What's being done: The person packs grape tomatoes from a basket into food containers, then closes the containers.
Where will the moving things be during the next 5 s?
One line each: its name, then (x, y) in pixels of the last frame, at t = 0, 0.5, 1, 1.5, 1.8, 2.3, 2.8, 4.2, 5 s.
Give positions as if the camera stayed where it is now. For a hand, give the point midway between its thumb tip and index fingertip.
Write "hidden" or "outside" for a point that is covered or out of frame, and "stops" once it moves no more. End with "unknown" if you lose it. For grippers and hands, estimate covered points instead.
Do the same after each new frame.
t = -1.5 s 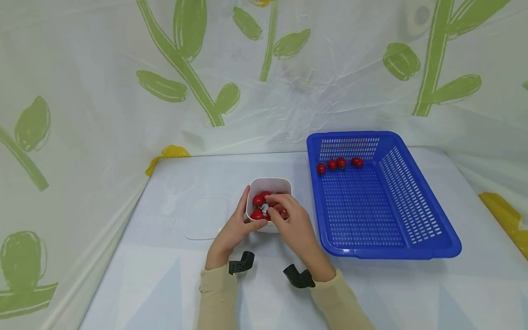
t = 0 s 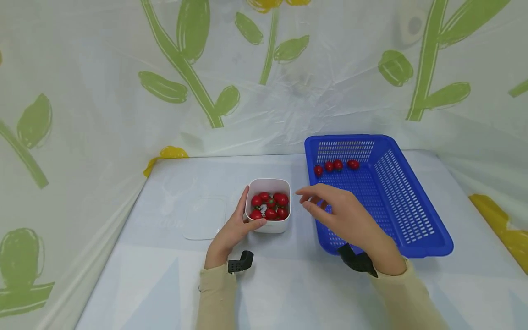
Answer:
red grape tomato: (353, 165) (353, 165) (353, 165) (353, 165) (353, 166) (354, 167) (353, 171) (324, 172) (298, 193)
right hand: (300, 202) (328, 180) (347, 179) (356, 169) (352, 170) (352, 170) (349, 175) (318, 172) (293, 191)

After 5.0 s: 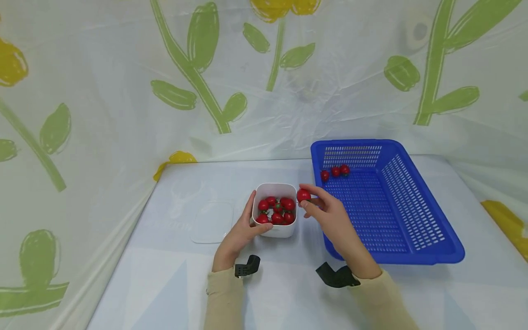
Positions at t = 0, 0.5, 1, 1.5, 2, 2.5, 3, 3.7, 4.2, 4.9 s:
red grape tomato: (304, 195) (287, 204) (279, 206) (274, 208) stops
right hand: (298, 194) (284, 202) (275, 206) (270, 211) (270, 213) (271, 212) (267, 232) (286, 229) (319, 186) (343, 173)

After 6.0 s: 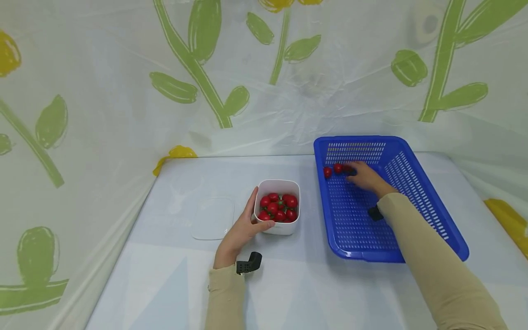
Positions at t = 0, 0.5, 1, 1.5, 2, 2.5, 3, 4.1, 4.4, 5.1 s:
red grape tomato: (347, 169) (348, 172) (351, 177) (354, 176) (352, 170) (338, 172) (312, 189) (289, 200) (286, 205) (285, 210)
right hand: (346, 172) (348, 174) (349, 180) (351, 179) (347, 171) (333, 173) (308, 188) (285, 200) (282, 204) (280, 208)

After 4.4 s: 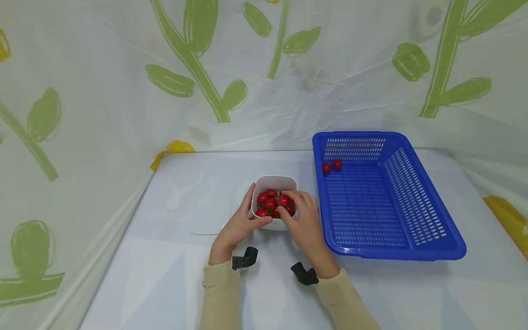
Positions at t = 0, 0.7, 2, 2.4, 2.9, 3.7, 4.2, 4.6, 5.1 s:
right hand: (279, 200) (277, 205) (294, 195) (296, 197) (310, 187) (339, 169) (342, 167) (338, 165) (334, 170)

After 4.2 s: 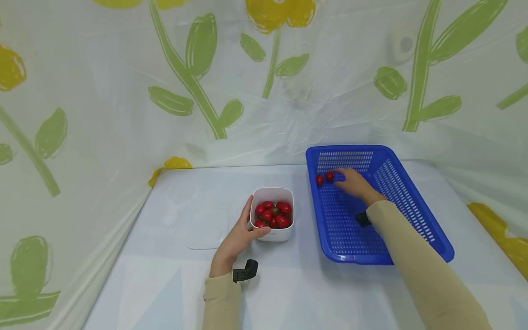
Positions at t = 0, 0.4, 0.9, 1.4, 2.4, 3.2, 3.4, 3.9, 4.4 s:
red grape tomato: (330, 176) (331, 176) (331, 179) (333, 181) (334, 173) (324, 184) (316, 188) (296, 191) (282, 196)
right hand: (334, 178) (330, 176) (327, 181) (329, 184) (327, 177) (319, 183) (314, 185) (292, 191) (278, 197)

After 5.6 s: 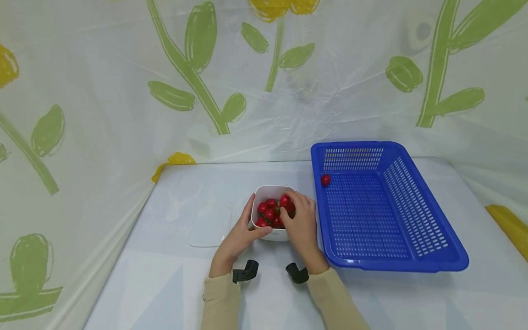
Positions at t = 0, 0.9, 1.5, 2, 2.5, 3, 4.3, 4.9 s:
red grape tomato: (326, 180) (326, 180) (326, 180) (326, 180) (326, 180) (326, 180) (336, 180) (315, 176)
right hand: (282, 200) (275, 200) (292, 196) (314, 178) (327, 178) (328, 179) (333, 183) (312, 178)

